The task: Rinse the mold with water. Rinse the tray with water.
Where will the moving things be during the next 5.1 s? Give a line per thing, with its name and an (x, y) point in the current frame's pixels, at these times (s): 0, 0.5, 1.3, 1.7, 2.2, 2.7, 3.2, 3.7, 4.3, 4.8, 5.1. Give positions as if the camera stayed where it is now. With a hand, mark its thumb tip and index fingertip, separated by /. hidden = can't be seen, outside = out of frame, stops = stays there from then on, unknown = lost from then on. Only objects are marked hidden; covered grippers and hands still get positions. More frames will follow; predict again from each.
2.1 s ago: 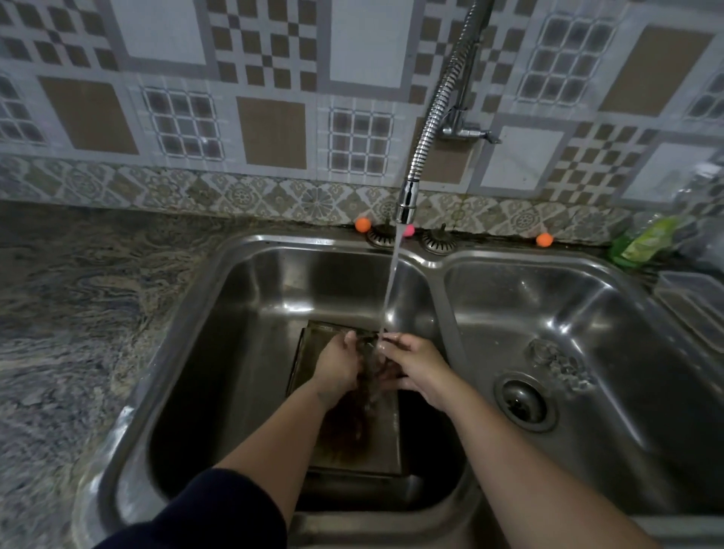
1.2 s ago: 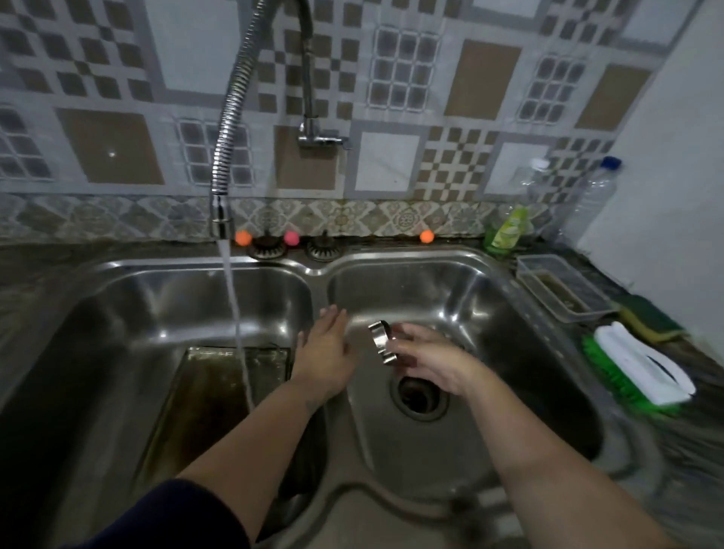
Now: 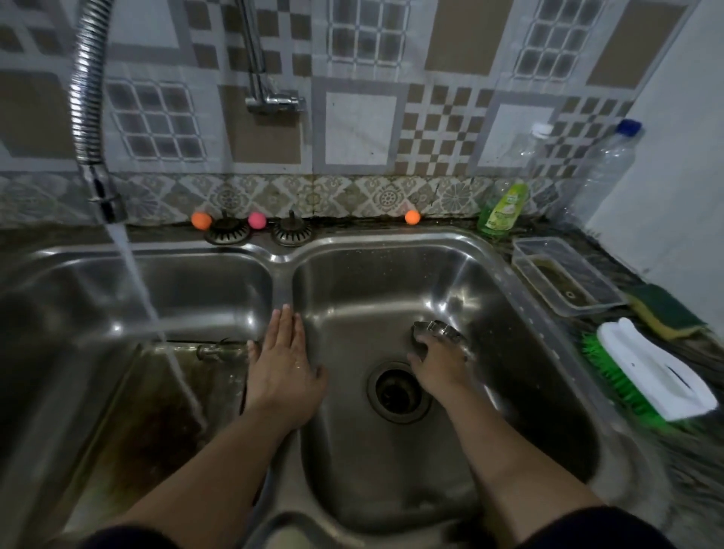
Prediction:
small metal cookie mold: (218, 353) (207, 366) (187, 388) (169, 415) (184, 378) (192, 377) (304, 341) (459, 360) (469, 362) (463, 367) (463, 367)
left hand: (323, 356)/(292, 306) (232, 388)/(239, 354) (145, 427)/(148, 401) (161, 389)/(170, 400) (155, 366)/(168, 364) (164, 371)/(174, 359) (270, 354)/(267, 314) (323, 368)/(287, 318) (323, 365)/(288, 315) (317, 370)/(292, 326) (201, 413)/(206, 367)
right hand: (409, 353)/(416, 335) (244, 367)/(241, 341) (195, 396)/(192, 384) (177, 410)/(159, 405) (194, 371)/(193, 369) (176, 399)/(177, 377) (298, 357)/(304, 325) (454, 368)/(464, 368) (458, 368)/(473, 362) (359, 365)/(362, 341) (214, 403)/(209, 374)

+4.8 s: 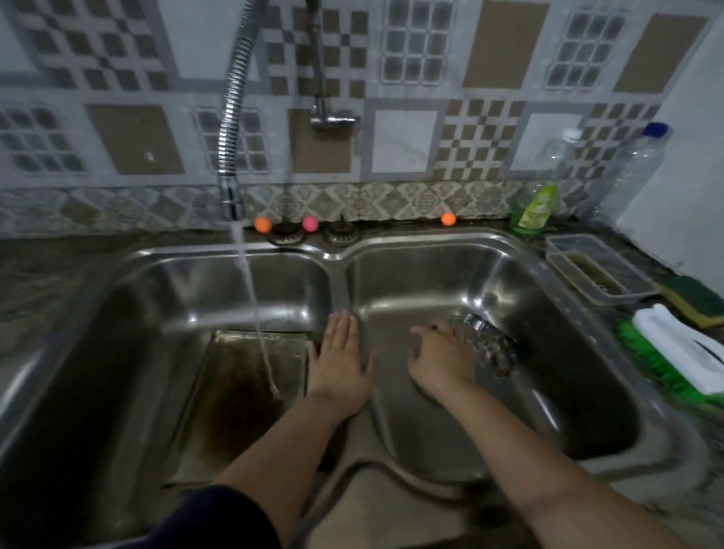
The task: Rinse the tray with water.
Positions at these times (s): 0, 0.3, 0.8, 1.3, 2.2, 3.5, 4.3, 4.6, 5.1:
stained rectangular metal tray: (241, 402) (241, 402) (241, 402) (234, 389) (201, 323) (133, 334) (407, 286) (438, 338) (426, 376)
left hand: (376, 348)/(350, 312) (277, 385)/(276, 348) (271, 406)/(282, 375) (235, 351)/(233, 323) (194, 313)/(203, 286) (65, 324)/(81, 306) (352, 333)/(343, 313) (378, 351)/(345, 313) (381, 350)/(347, 311)
right hand: (410, 346)/(410, 327) (291, 375)/(284, 352) (292, 397)/(299, 395) (278, 355)/(283, 330) (212, 289)/(201, 300) (185, 303)/(184, 305) (433, 247)/(410, 199) (452, 314)/(426, 273) (446, 374)/(454, 324)

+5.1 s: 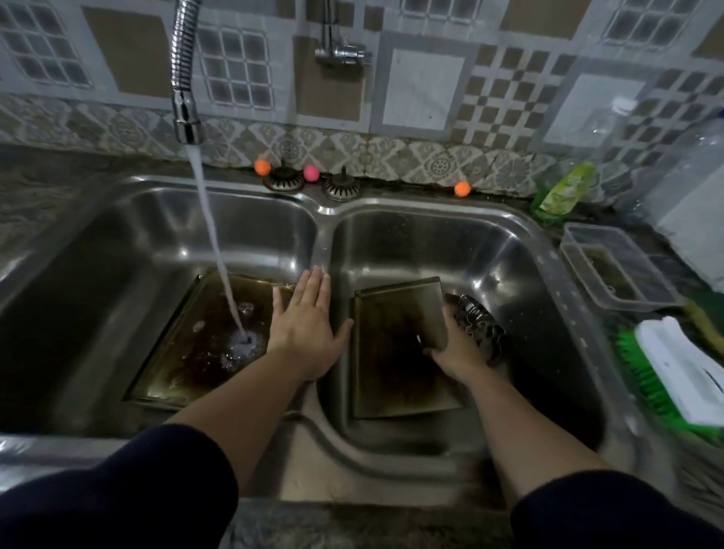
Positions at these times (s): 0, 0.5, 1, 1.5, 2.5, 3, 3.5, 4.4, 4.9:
stained rectangular metal tray: (402, 349) (402, 355) (396, 364) stops
stained rectangular metal tray: (215, 340) (215, 340) (215, 340) (215, 340) (188, 289) (133, 263) (164, 282) (104, 256) (181, 297)
left hand: (350, 313)/(325, 268) (351, 313)/(326, 268) (334, 310)/(323, 274) (226, 339)/(236, 308) (147, 266)/(134, 252) (96, 230)/(105, 209) (215, 255)/(229, 231) (91, 223)/(122, 222) (103, 262)/(138, 251)
right hand: (423, 351)/(444, 303) (406, 383)/(415, 338) (351, 294)/(357, 260) (261, 346)/(269, 345) (252, 279)/(252, 273) (110, 250)/(111, 219) (224, 269)/(202, 269) (102, 267)/(111, 262) (219, 285)/(237, 245)

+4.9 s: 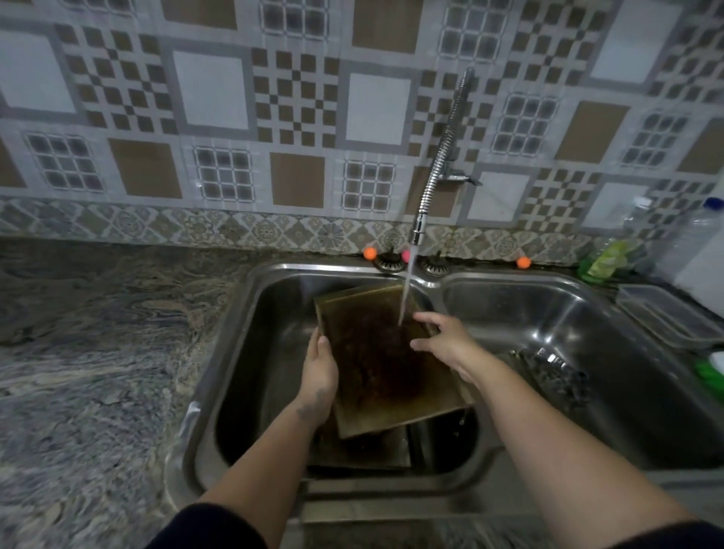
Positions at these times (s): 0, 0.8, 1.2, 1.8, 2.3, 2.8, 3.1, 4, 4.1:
stained rectangular metal tray: (387, 357) (557, 364) (527, 397) (524, 406) stops
stained rectangular metal tray: (362, 446) (362, 446) (362, 446) (362, 446) (362, 446) (362, 446) (362, 387) (371, 373) (363, 368)
left hand: (324, 333)/(335, 323) (502, 373)/(472, 341) (497, 372)/(471, 334) (506, 380)/(471, 336) (425, 381)/(410, 356) (380, 409)/(378, 379) (385, 392)/(385, 366) (321, 352)/(326, 349) (320, 340)/(326, 334)
right hand: (410, 345)/(410, 314) (567, 350)/(562, 315) (531, 390)/(538, 366) (527, 403)/(526, 371) (436, 343)/(422, 326) (408, 409)/(413, 403) (385, 388)/(397, 385) (416, 360)/(411, 341) (401, 367)/(396, 355)

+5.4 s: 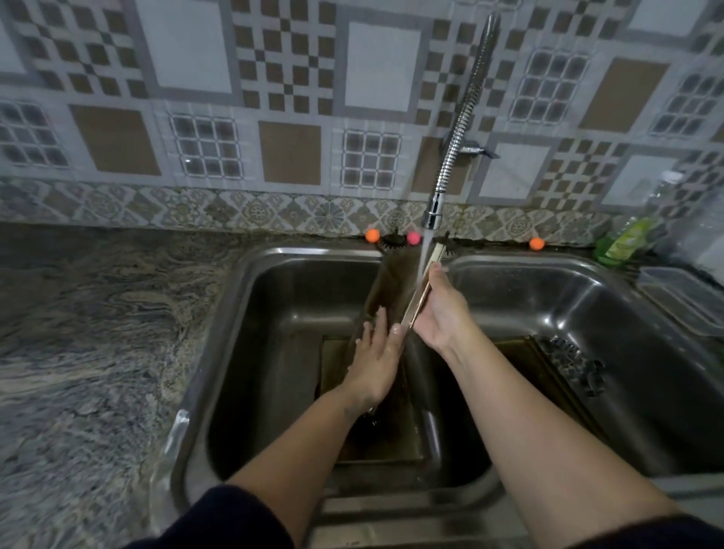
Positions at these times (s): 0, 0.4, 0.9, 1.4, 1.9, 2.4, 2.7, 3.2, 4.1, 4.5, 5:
stained rectangular metal tray: (398, 317) (344, 319) (431, 327) (568, 316) (539, 377) (537, 385) stops
stained rectangular metal tray: (368, 408) (368, 408) (368, 408) (368, 408) (368, 408) (368, 408) (368, 408) (368, 408) (380, 356) (368, 355) (355, 327)
left hand: (399, 323)/(382, 305) (308, 312)/(309, 297) (368, 329)/(379, 329) (496, 350)/(458, 318) (499, 351)/(463, 313) (499, 349)/(463, 313) (500, 349)/(467, 319) (380, 395)/(373, 370) (351, 355)/(327, 337) (319, 330)/(322, 326) (354, 319)/(350, 307)
right hand: (433, 266)/(408, 265) (366, 281)/(354, 276) (458, 317)/(454, 278) (593, 302)/(575, 261) (564, 374)/(555, 350) (550, 392)/(540, 366) (520, 342)/(500, 319) (408, 392)/(410, 390) (405, 335)/(406, 314) (397, 349)/(414, 319) (375, 251)/(360, 268)

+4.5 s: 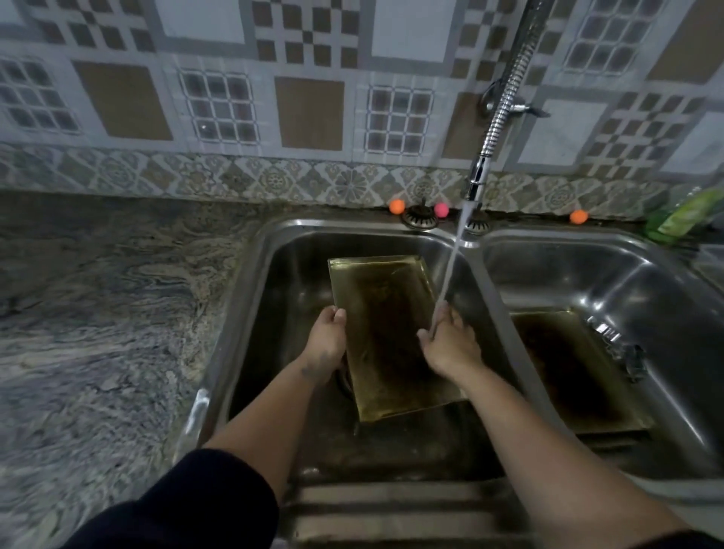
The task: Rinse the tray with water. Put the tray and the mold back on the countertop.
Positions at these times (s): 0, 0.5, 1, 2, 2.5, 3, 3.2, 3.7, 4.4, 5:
stained rectangular metal tray: (393, 336) (381, 308) (399, 323) (355, 314) (527, 292) (594, 349) (577, 364) (572, 374) hidden hidden
left hand: (341, 309)/(345, 304) (380, 299)/(375, 286) (468, 288)/(469, 259) (301, 288)/(299, 271) (459, 309)/(455, 303) (542, 338)/(503, 297) (541, 338)/(502, 296) (541, 340)/(506, 298) (556, 51)/outside (538, 94)/(537, 26)
right hand: (423, 330)/(442, 299) (405, 225)/(386, 243) (498, 265)/(446, 271) (390, 305)/(387, 287) (560, 276)/(550, 232) (622, 342)/(612, 307) (607, 366)/(606, 337) (594, 384)/(589, 354) (547, 149)/(558, 121) (545, 77)/(528, 107)

